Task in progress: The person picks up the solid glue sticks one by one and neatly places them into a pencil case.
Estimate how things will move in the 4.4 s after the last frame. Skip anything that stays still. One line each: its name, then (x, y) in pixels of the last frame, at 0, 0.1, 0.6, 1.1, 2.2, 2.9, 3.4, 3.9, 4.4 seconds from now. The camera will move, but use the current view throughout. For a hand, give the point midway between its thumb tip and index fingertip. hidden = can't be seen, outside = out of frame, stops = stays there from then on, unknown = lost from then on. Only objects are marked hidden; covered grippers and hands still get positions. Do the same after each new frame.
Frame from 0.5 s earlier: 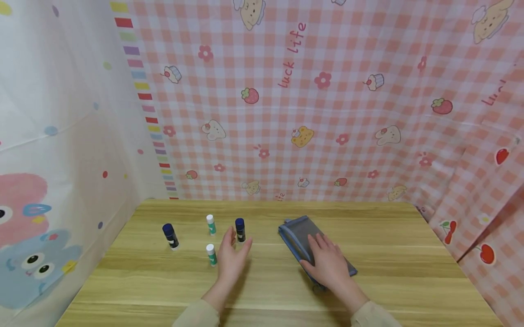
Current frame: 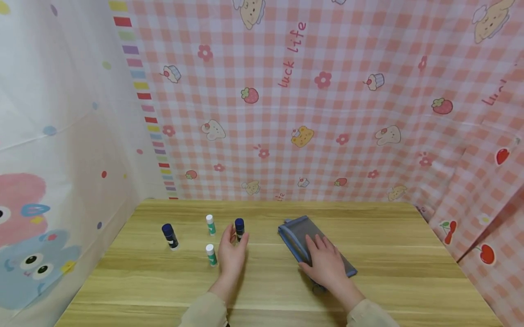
small dark blue glue stick: (240, 231) (240, 231) (240, 231) (240, 230) (253, 239) (272, 249) (285, 254) (291, 250) (291, 251)
left hand: (239, 226) (239, 225) (239, 224) (240, 224) (251, 228) (268, 237) (281, 241) (286, 239) (287, 239)

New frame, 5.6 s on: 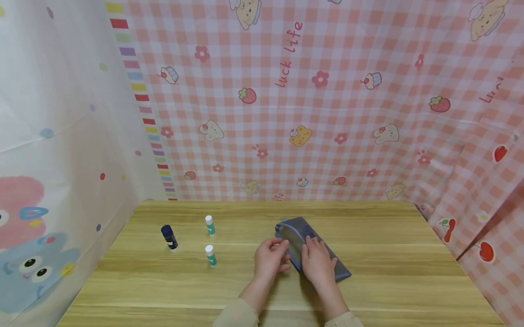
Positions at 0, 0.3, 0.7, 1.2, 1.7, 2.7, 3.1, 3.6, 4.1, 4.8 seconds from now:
left hand: (283, 237) (274, 232) (268, 227) (261, 220) (244, 219) (212, 222) (194, 223) (175, 225) (165, 223) (166, 226)

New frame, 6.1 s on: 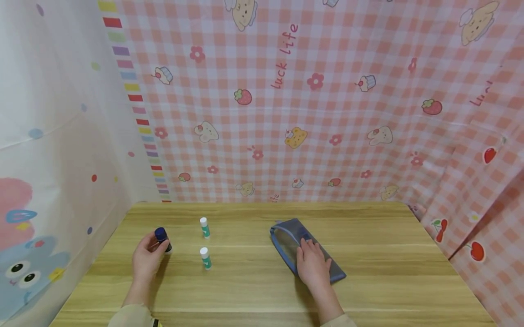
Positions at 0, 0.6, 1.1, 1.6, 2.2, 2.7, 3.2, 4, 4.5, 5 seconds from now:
large dark blue glue stick: (164, 241) (163, 242) (164, 240) (168, 234) (173, 230) (182, 226) (198, 226) (230, 234) (246, 241) (259, 249)
left hand: (167, 234) (167, 235) (166, 231) (170, 225) (177, 221) (185, 217) (200, 218) (230, 224) (245, 230) (256, 236)

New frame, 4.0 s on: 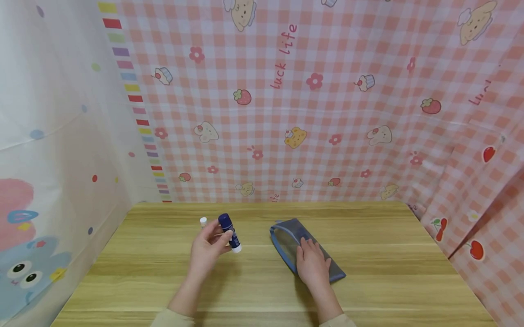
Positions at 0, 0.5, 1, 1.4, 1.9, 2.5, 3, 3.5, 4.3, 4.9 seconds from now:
large dark blue glue stick: (230, 233) (246, 241) (259, 249) (267, 252) (276, 254) (282, 252) (283, 252) (295, 242) stops
left hand: (230, 224) (244, 230) (256, 236) (264, 239) (273, 242) (279, 241) (281, 241) (280, 241) stops

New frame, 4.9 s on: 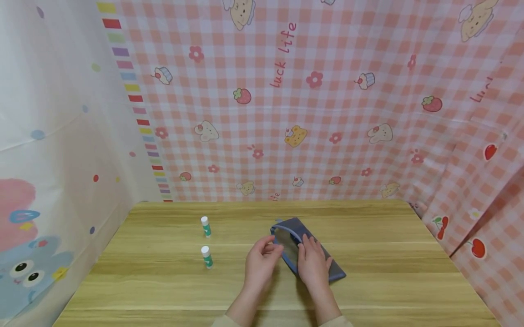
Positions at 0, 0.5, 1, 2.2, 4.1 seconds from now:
left hand: (277, 239) (266, 235) (259, 231) (220, 229) (208, 245)

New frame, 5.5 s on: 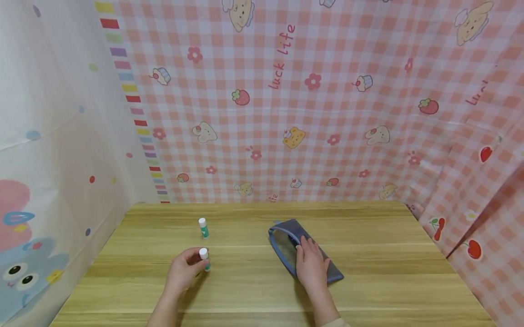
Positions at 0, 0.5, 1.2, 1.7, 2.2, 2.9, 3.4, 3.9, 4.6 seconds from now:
green glue stick with white cap: (206, 260) (209, 262) (219, 257) (235, 252) (253, 248) (272, 249) (279, 248) (282, 249) (292, 248)
left hand: (209, 253) (211, 251) (221, 245) (235, 241) (251, 237) (270, 239) (276, 237) (279, 239) (281, 240)

